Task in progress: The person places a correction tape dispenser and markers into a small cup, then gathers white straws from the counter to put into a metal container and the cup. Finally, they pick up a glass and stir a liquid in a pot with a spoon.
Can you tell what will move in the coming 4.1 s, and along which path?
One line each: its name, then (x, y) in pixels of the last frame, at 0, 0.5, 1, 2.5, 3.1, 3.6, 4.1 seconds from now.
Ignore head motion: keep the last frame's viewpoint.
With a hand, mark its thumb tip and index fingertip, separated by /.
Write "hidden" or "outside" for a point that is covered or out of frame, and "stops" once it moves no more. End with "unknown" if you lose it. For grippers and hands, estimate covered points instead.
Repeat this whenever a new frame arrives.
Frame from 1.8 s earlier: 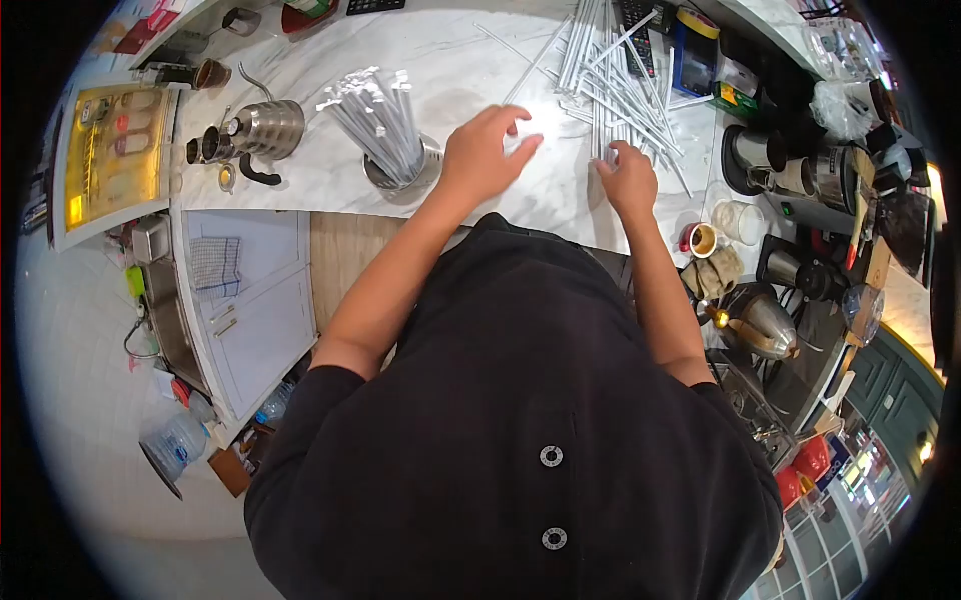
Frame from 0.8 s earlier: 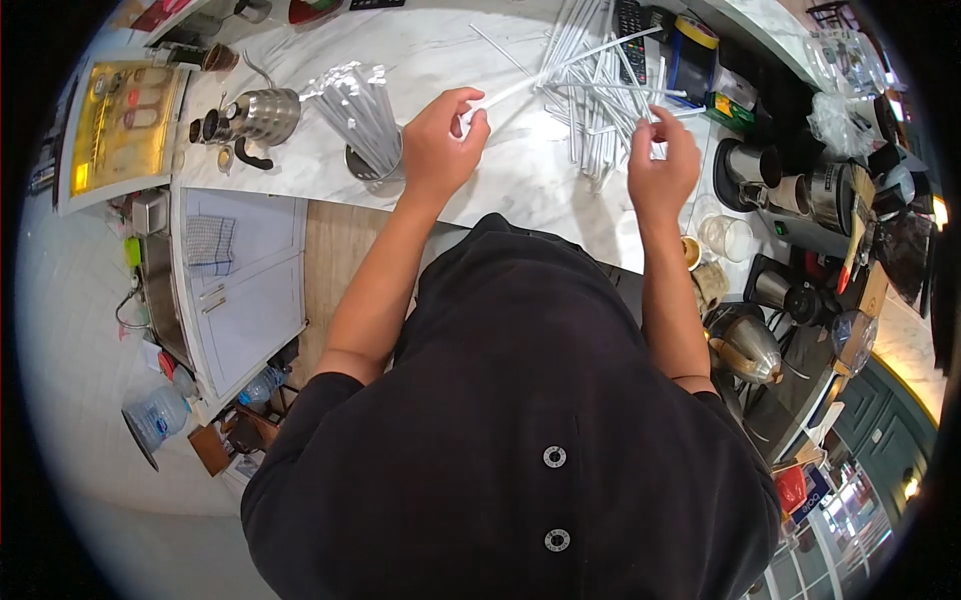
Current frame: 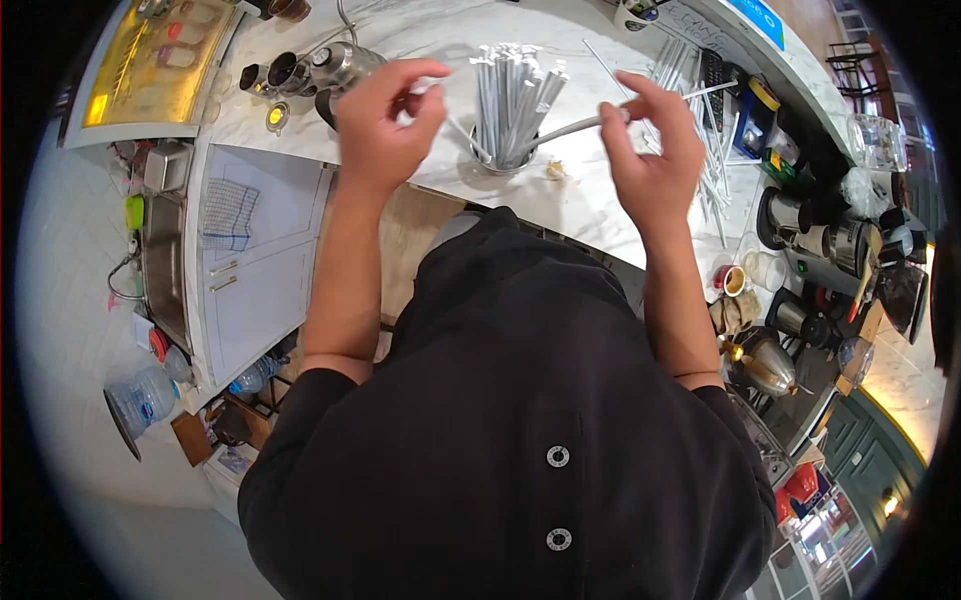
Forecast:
bunch of white wrapped straws: (512, 102) (512, 102) (510, 103) (492, 116) (510, 99) stops
white wrapped straw: (458, 129) (464, 104) hidden hidden hidden hidden hidden
left hand: (436, 90)/(440, 74) (477, 112)/(447, 54) (501, 84)/(501, 79) (453, 70)/(441, 54) (474, 77)/(475, 43) (494, 144)/(482, 101) (642, 120)/(628, 110)
right hand: (605, 113)/(613, 79) (511, 118)/(563, 76) (521, 88)/(528, 79) (540, 115)/(532, 109) (512, 96)/(529, 72) (649, 151)/(651, 147) (658, 186)/(670, 187)

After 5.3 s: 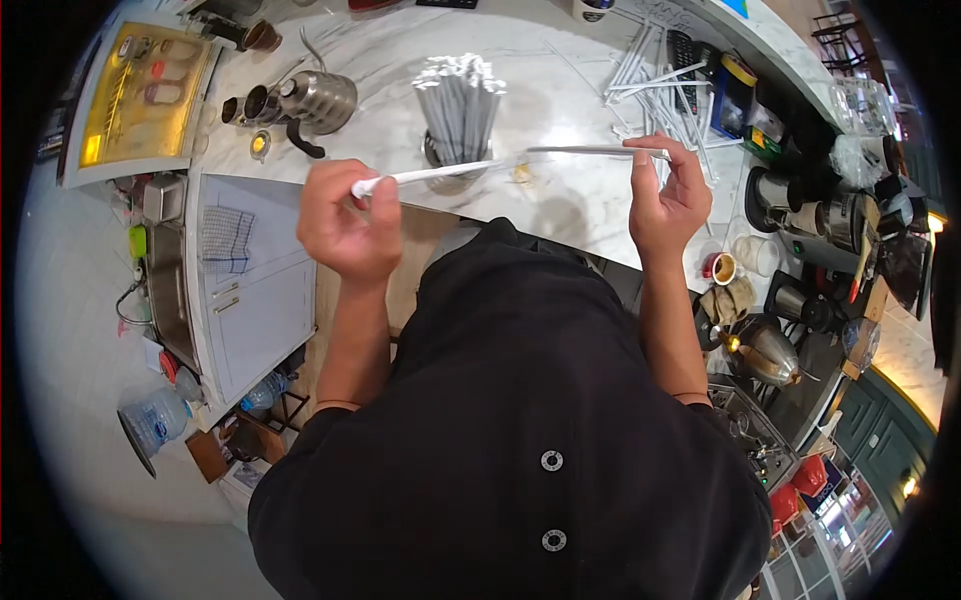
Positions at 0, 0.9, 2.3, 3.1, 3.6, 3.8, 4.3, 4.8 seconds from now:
white wrapped straw: (428, 174) (423, 121) hidden hidden hidden hidden hidden hidden
white wrapped straw: (595, 150) (463, 140) hidden hidden hidden hidden hidden hidden
white wrapped straw: hidden hidden (636, 54) (545, 152) (356, 156) (397, 144) (431, 130) hidden
white wrapped straw: hidden hidden (656, 137) (653, 149) (470, 150) (456, 142) (463, 141) hidden
left hand: (386, 174)/(373, 176) (427, 115)/(412, 103) (619, 89)/(610, 83) (504, 172)/(483, 171) (326, 159)/(307, 167) (389, 137)/(369, 137) (436, 124)/(428, 115) (574, 180)/(576, 168)
right hand: (637, 151)/(638, 143) (471, 131)/(484, 124) (663, 172)/(669, 174) (694, 172)/(707, 174) (519, 144)/(536, 145) (474, 134)/(491, 128) (470, 137)/(481, 125) (647, 189)/(656, 186)

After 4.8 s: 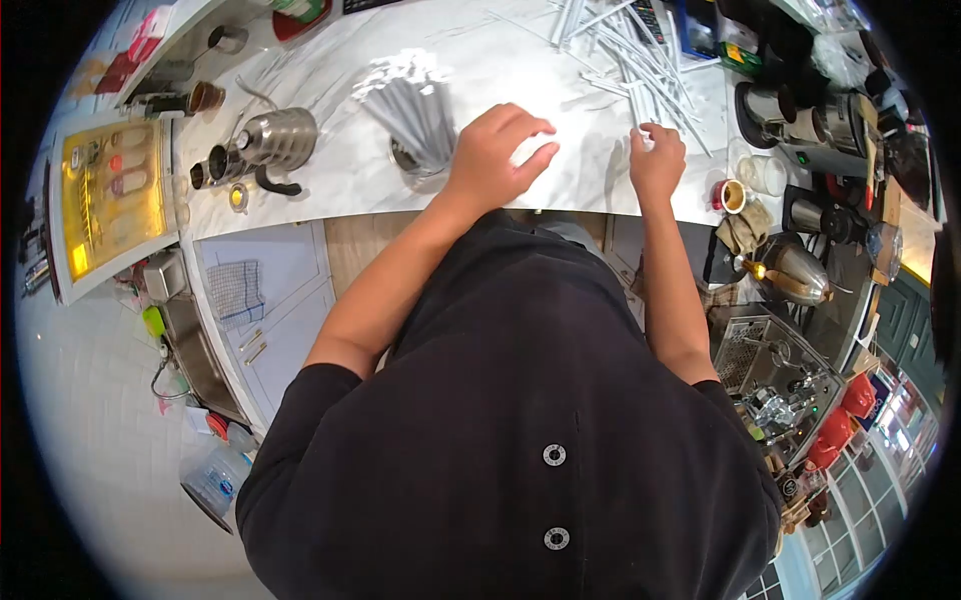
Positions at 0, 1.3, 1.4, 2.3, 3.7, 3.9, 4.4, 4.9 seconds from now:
white wrapped straw: hidden (618, 104) (616, 109) (361, 144) hidden hidden hidden hidden
white wrapped straw: (637, 108) (685, 84) (689, 89) (413, 142) hidden hidden hidden hidden
white wrapped straw: hidden hidden hidden hidden (603, 21) (605, 25) (611, 38) (619, 66)
white wrapped straw: hidden hidden hidden hidden (570, 6) (556, 20) (561, 4) (397, 125)
left hand: (552, 149)/(550, 137) (588, 101)/(583, 94) (577, 99)/(572, 95) (363, 131)/(349, 110) (554, 64)/(546, 64) (553, 42)/(538, 39) (553, 33)/(542, 37) (494, 159)/(484, 150)
right hand: (633, 133)/(642, 128) (714, 101)/(717, 96) (718, 102)/(723, 95) (422, 122)/(430, 107) (627, 60)/(627, 58) (627, 63)/(626, 59) (631, 73)/(630, 71) (607, 100)/(628, 68)

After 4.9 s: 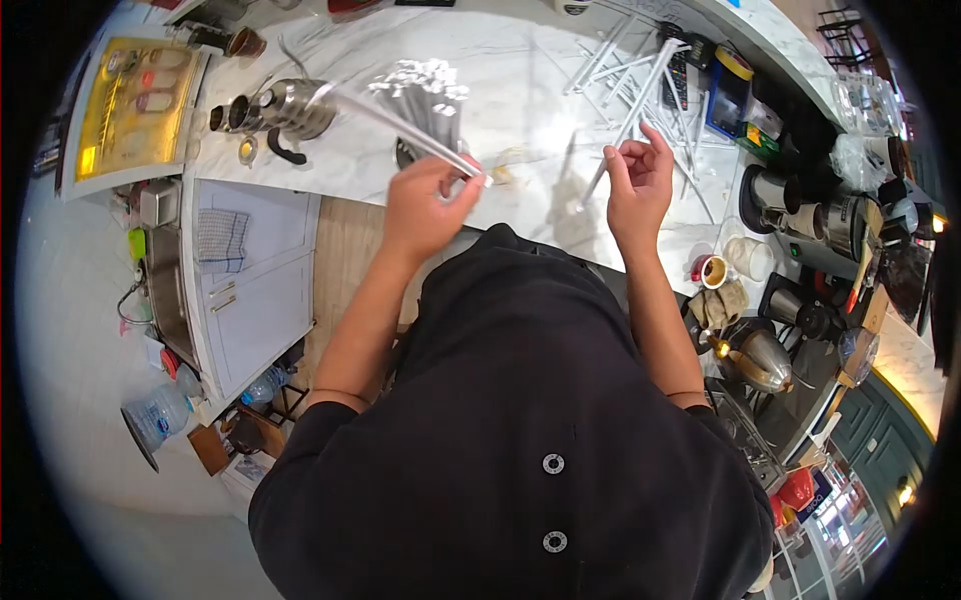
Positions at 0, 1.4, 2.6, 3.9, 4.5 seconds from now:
white wrapped straw: (402, 129) (376, 110) hidden hidden hidden
white wrapped straw: hidden hidden (598, 53) (355, 124) (351, 117)
white wrapped straw: hidden hidden (654, 150) (417, 144) hidden
left hand: (483, 184)/(477, 173) (397, 137)/(357, 114) (567, 90)/(559, 85) (352, 113)/(340, 108) (363, 99)/(356, 58)
right hand: (608, 153)/(637, 127) (543, 157)/(552, 151) (653, 192)/(659, 197) (432, 130)/(451, 118) (412, 111)/(424, 84)

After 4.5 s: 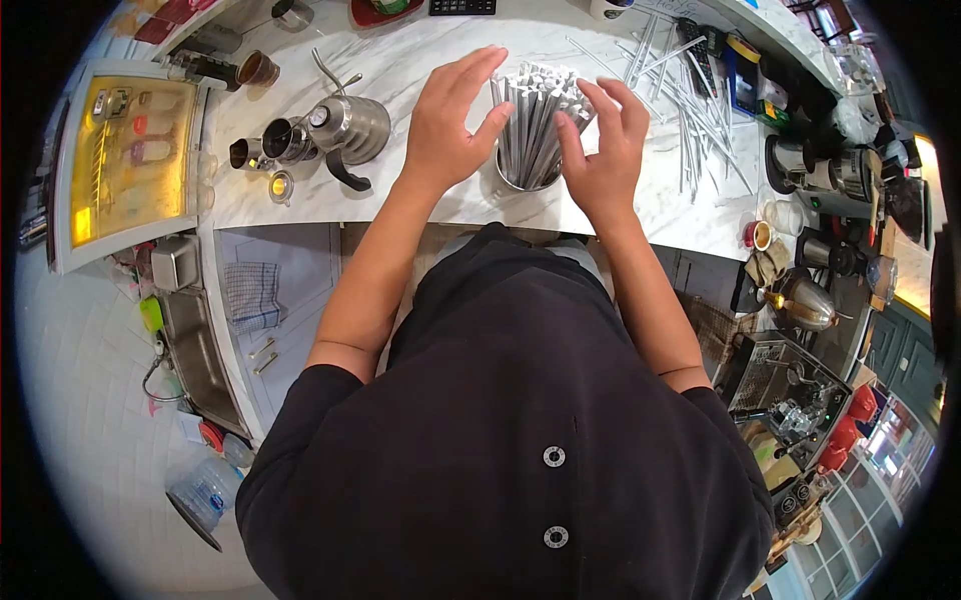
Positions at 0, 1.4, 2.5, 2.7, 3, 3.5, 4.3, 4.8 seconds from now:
ribbed clear glass: (787, 217) (787, 217) (791, 207) (789, 185) (732, 179) (632, 219) (430, 250) (296, 261)
left hand: (508, 101)/(506, 56) (624, 205)/(621, 158) (722, 214)/(724, 202) (712, 216)/(714, 202) (652, 218)/(653, 203) (532, 245)/(531, 227) (382, 280)/(378, 268) (286, 291)/(283, 280)
right hand: (564, 116)/(584, 90) (689, 180)/(704, 164) (783, 200)/(809, 203) (778, 183)/(808, 179) (719, 189)/(752, 162) (621, 241)/(651, 192) (430, 283)/(413, 225) (292, 292)/(272, 245)

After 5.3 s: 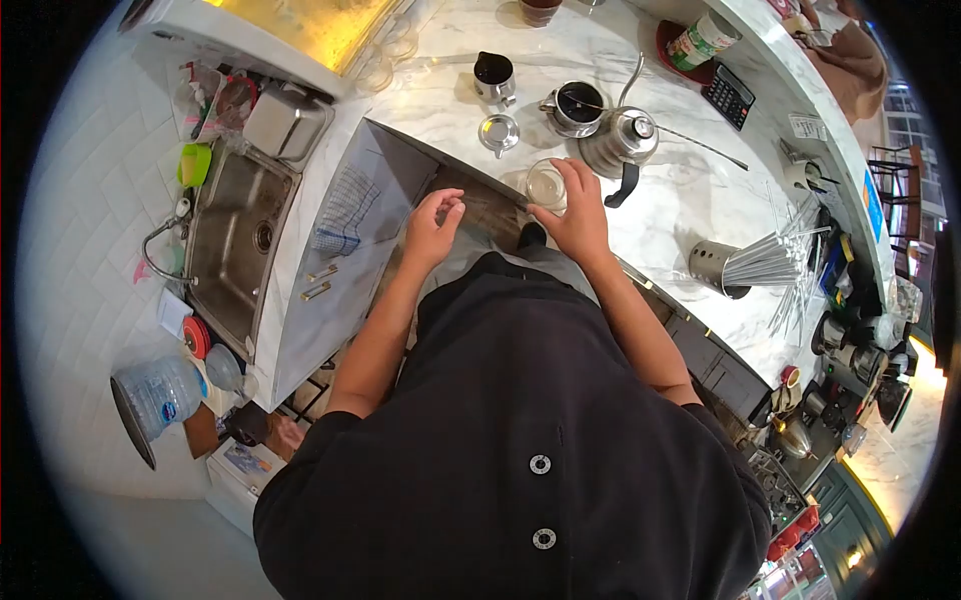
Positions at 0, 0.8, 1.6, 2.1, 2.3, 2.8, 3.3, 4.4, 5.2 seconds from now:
ribbed clear glass: (545, 186) (542, 160) stops
long metal bar spoon: (665, 130) (665, 130) (654, 109) (656, 97) (655, 99) (654, 109) stops
left hand: (461, 206)/(460, 193) (499, 125)/(505, 110) (543, 109)/(541, 98) stops
right hand: (535, 208)/(556, 160) (670, 163)/(693, 175) (650, 95)/(644, 88) (644, 83)/(637, 79) (641, 88)/(635, 81) (639, 98)/(637, 92) stops

